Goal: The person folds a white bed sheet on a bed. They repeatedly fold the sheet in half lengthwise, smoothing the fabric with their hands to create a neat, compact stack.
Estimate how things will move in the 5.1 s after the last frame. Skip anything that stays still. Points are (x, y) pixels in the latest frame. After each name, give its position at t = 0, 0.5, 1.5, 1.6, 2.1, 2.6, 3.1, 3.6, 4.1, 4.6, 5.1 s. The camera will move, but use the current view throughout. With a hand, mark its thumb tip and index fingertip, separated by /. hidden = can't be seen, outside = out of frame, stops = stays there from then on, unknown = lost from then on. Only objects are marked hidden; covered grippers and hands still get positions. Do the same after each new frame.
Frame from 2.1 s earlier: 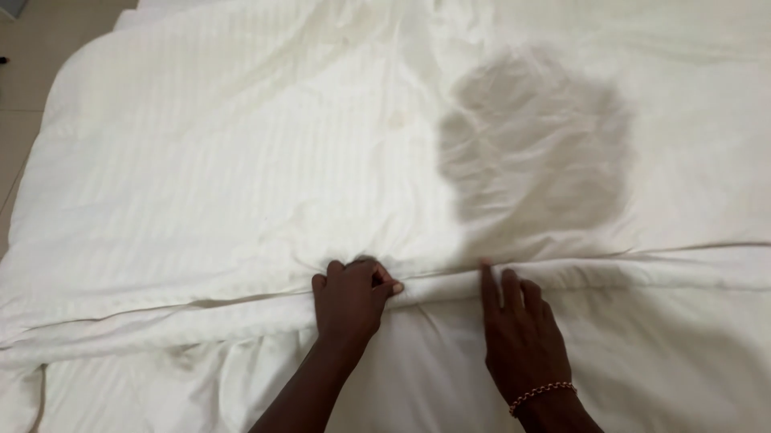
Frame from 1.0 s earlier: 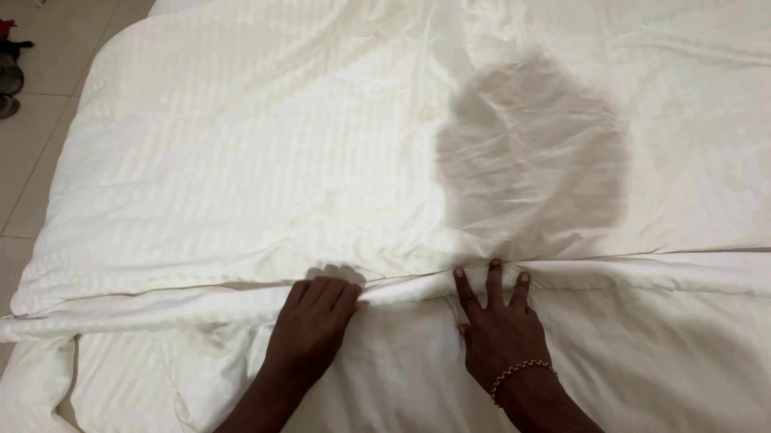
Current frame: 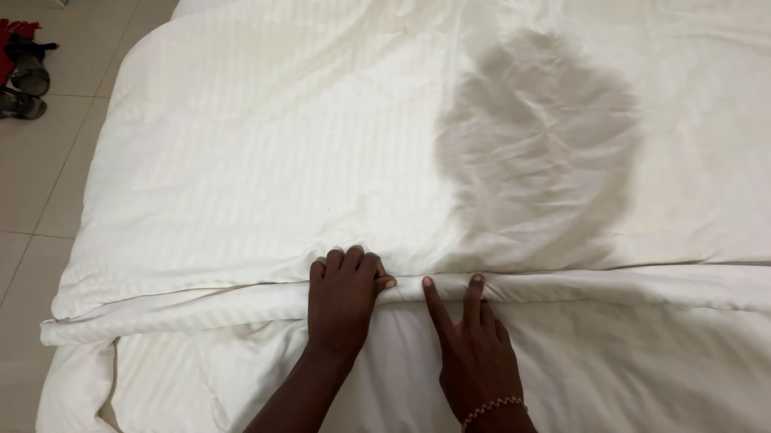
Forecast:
left hand: (392, 277)/(374, 273) (302, 324)/(286, 298) (286, 294)/(284, 280) (284, 297)/(284, 283) (291, 292)/(287, 287) (290, 297)/(283, 283) (254, 318)/(261, 290) (224, 325)/(230, 298) (159, 310)/(142, 288) (161, 310)/(134, 311) (104, 338)/(85, 315)
right hand: (465, 335)/(443, 272) (459, 332)/(427, 267) (459, 327)/(427, 264) (460, 326)/(428, 263) (431, 323)/(407, 259) (398, 319)/(395, 262) (403, 314)/(401, 263) stops

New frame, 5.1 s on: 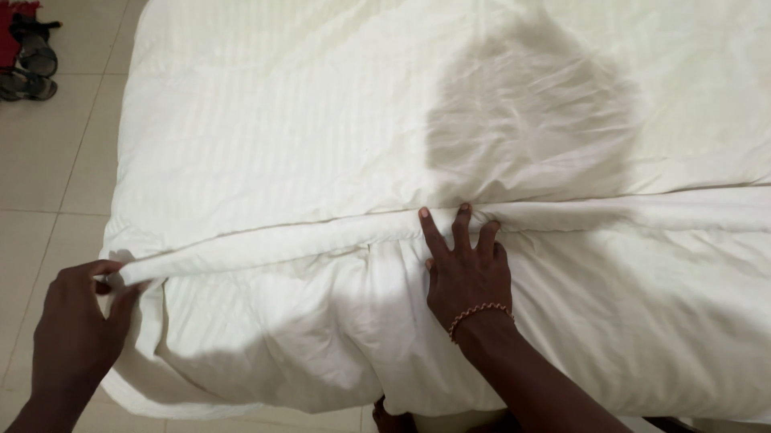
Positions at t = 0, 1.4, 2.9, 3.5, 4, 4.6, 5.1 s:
white striped bed sheet: (446, 183) (440, 185) (435, 190) (438, 185) (443, 179) (461, 172) (461, 171)
left hand: (142, 296)/(121, 274) (107, 272)/(116, 258) (154, 272)/(142, 258) (224, 267)/(227, 247) (351, 273)/(353, 236) (406, 287)/(400, 241) (422, 274)/(399, 233)
right hand: (432, 263)/(426, 209) (431, 265)/(425, 210) (432, 268)/(425, 214) (434, 269)/(424, 209) (433, 267)/(421, 205) (434, 270)/(426, 204) (432, 280)/(426, 208)

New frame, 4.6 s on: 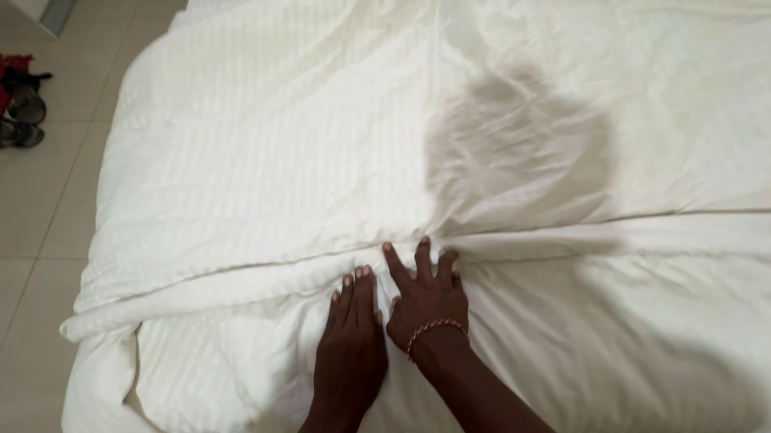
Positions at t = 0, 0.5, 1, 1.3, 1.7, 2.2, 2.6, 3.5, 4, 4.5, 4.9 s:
left hand: (370, 322)/(363, 278) (385, 309)/(364, 270) (375, 307)/(359, 265) (376, 303)/(359, 264) unknown
right hand: (397, 304)/(387, 243) (395, 314)/(388, 247) (423, 327)/(429, 257) (493, 312)/(512, 257) (492, 285)/(513, 230) (492, 291)/(504, 234) (504, 289)/(503, 238) (518, 279)/(520, 275) (523, 286)/(525, 275) (590, 272)/(586, 263) (563, 258)/(565, 260)

